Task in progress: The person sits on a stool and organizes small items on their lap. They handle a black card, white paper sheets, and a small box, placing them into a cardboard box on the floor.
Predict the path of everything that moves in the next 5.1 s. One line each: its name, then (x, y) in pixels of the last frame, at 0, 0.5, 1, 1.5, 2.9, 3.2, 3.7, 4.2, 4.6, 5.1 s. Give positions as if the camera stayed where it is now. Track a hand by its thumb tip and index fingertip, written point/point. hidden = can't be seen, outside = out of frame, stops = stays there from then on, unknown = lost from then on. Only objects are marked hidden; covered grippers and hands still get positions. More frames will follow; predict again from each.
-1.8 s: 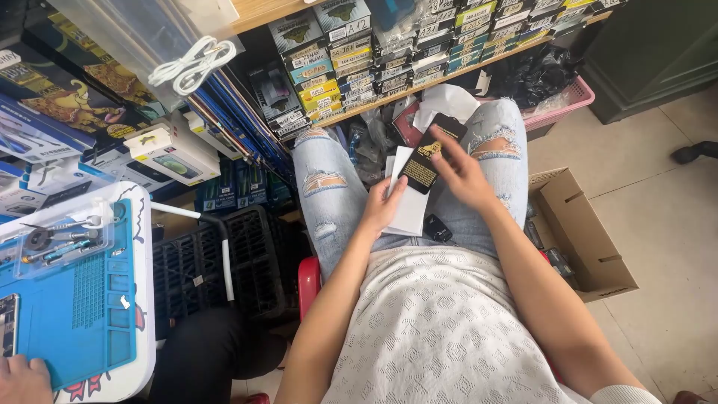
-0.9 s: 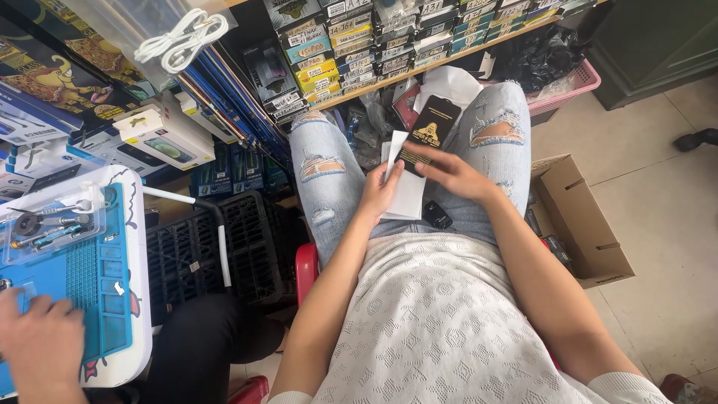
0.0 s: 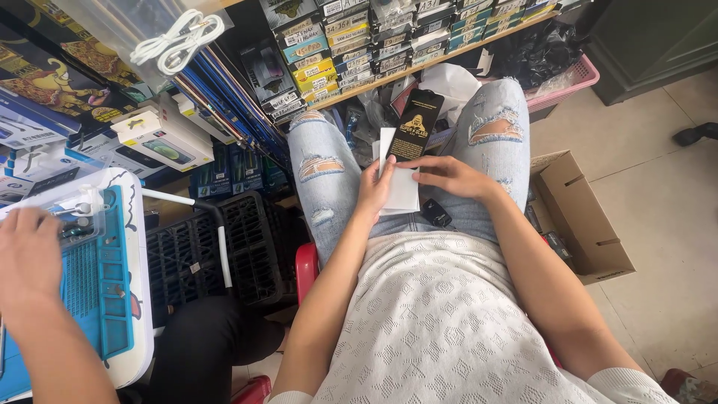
black screen protector with gold print: (414, 128) (428, 135) (414, 127) (433, 139) (440, 141) (431, 133) (435, 139) (419, 128) (433, 137) (415, 126)
white paper sleeve: (399, 180) (407, 184) (400, 178) (407, 187) (416, 186) (409, 183) (413, 185) (402, 181) (412, 185) (401, 182)
left hand: (398, 156)/(405, 168) (409, 159)/(411, 178) (398, 155)/(403, 170) (414, 158)/(414, 179) (420, 160)/(416, 184) (411, 156)/(412, 177) (416, 159)/(414, 181) (399, 155)/(405, 168) (414, 160)/(414, 179) (399, 154)/(405, 166)
right hand: (409, 176)/(397, 166) (439, 133)/(453, 99) (413, 172)/(401, 168) (434, 137)/(443, 100) (439, 135)/(462, 93) (416, 176)/(401, 153) (440, 133)/(457, 97) (415, 171)/(405, 167) (444, 134)/(460, 99) (414, 175)/(402, 171)

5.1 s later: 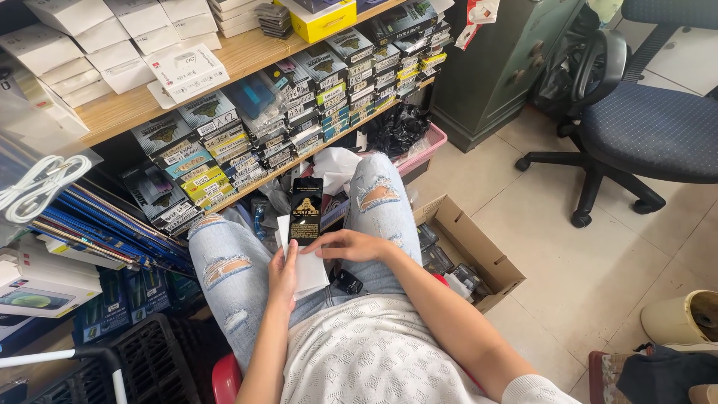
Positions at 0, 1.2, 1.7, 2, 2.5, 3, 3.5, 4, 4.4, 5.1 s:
black screen protector with gold print: (305, 211) (325, 217) (324, 217) (325, 216) (322, 216) (325, 217) (333, 206) (340, 189) (329, 200) (322, 211)
left hand: (298, 238)/(307, 247) (313, 242)/(317, 260) (311, 241)/(317, 259) (313, 242)/(318, 261) (315, 241)/(317, 258) (308, 239)/(323, 250) (314, 243)/(320, 247) (319, 244)/(321, 247) (314, 242)/(319, 243) (313, 241)/(319, 244)
right hand: (314, 254)/(303, 253) (316, 234)/(303, 226) (316, 244)/(303, 223) (316, 235)/(302, 226) (327, 216)/(324, 199) (326, 217)/(320, 209) (332, 202)/(343, 195) (344, 194)/(346, 183) (328, 209)/(327, 198) (330, 221)/(327, 198)

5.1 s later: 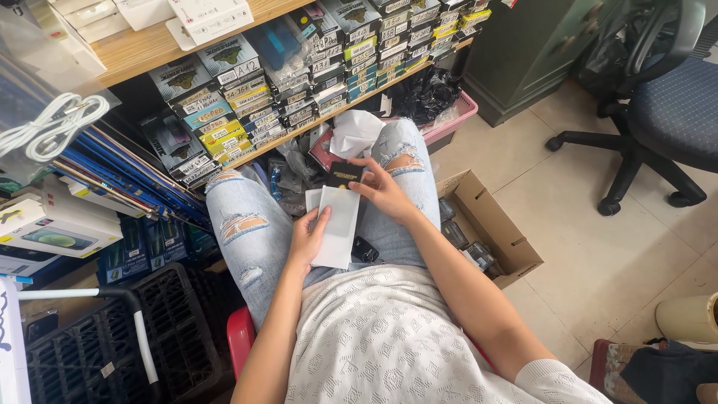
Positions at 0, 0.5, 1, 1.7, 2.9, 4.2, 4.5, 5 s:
white paper sleeve: (335, 227) (335, 226) (338, 214) (492, 170) hidden hidden hidden hidden
white paper sleeve: (313, 200) (312, 199) (313, 200) (331, 226) (336, 225) stops
left hand: (334, 206)/(340, 209) (330, 204)/(337, 209) (334, 206)/(339, 211) (324, 207)/(340, 206) (334, 215)/(324, 194) (343, 213)/(344, 218) (342, 215)/(343, 221) (338, 210)/(340, 214)
right hand: (352, 187)/(351, 162) (345, 198)/(336, 186) (345, 190)/(340, 176) (520, 170)/(520, 171) (406, 149)/(400, 142) (342, 184)/(343, 190) (341, 187)/(345, 191) (341, 179)/(342, 186)

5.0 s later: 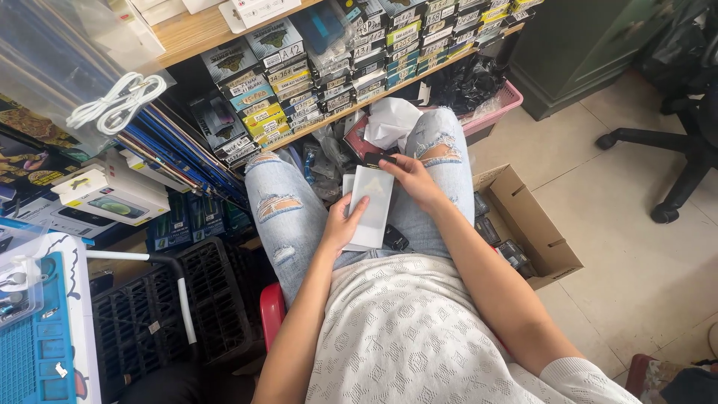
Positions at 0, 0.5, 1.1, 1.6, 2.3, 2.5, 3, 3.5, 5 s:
left hand: (371, 195)/(373, 199) (369, 194)/(371, 197) (360, 189)/(367, 196) (356, 189)/(363, 198) (360, 189)/(360, 190) (361, 189)/(366, 191) (362, 191)/(368, 202) (357, 192)/(363, 201) (348, 192)/(354, 196)
right hand: (376, 164)/(376, 171) (382, 153)/(384, 158) (395, 150)/(392, 157) (379, 163)/(373, 139) (376, 163)/(387, 129) (362, 187)/(356, 160) (377, 164)/(385, 130) (360, 198)/(346, 182) (359, 200)/(347, 183)

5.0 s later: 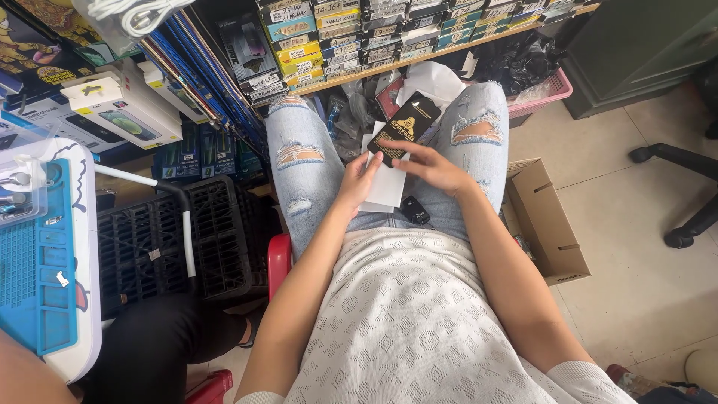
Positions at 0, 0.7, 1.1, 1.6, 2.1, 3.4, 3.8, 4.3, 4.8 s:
black screen protector with gold print: (404, 129) (392, 123) (396, 125) (403, 130) (407, 133) (413, 138) (417, 134) (432, 112) (417, 124)
left hand: (374, 154)/(379, 159) (374, 151)/(382, 157) (381, 147)/(387, 161) (376, 154)/(381, 163) (393, 155)/(397, 160) (409, 170)/(399, 164) (385, 149)/(393, 159) (394, 154)/(396, 167) (393, 155)/(397, 163)
right hand: (389, 163)/(378, 143) (387, 171)/(373, 150) (403, 139)/(398, 118) (389, 166)/(380, 134) (416, 131)/(434, 94) (415, 132)/(417, 122) (419, 128)/(421, 119) (439, 118)/(440, 112) (417, 130)/(429, 106)

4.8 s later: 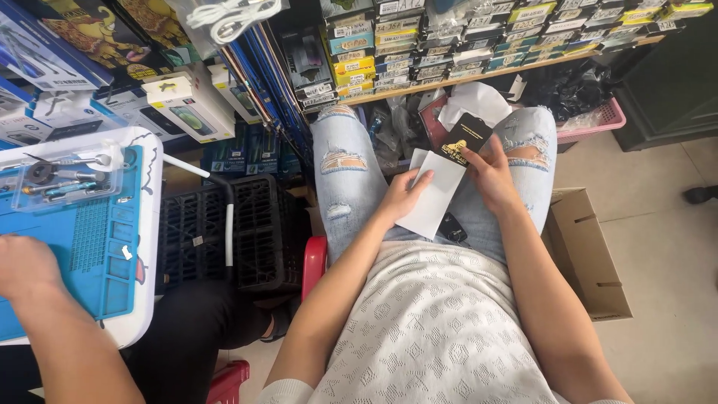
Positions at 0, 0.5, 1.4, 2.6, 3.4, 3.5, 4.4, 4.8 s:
black screen protector with gold print: (462, 143) (446, 147) hidden hidden hidden hidden hidden hidden
white paper sleeve: (432, 194) (428, 192) (535, 137) hidden hidden hidden hidden hidden
white paper sleeve: (418, 159) (414, 158) (420, 185) (421, 182) (436, 186) (438, 188) (437, 185) (430, 183)
black screen protector with gold print: hidden hidden hidden hidden hidden (456, 146) (492, 131) (469, 142)
left hand: (436, 170)/(438, 179) (430, 169)/(434, 170) (418, 173)/(422, 158) (422, 170)/(415, 160) (442, 173)/(440, 170) (446, 176)/(444, 174) (445, 180)/(436, 192) (438, 166)/(435, 183)
right hand: (462, 148)/(475, 126) (452, 156)/(455, 136) (568, 137)/(576, 126) (613, 167)/(607, 171) (463, 145)/(453, 153) (462, 150)/(454, 159) (515, 126)/(507, 127) (488, 135)/(482, 133)

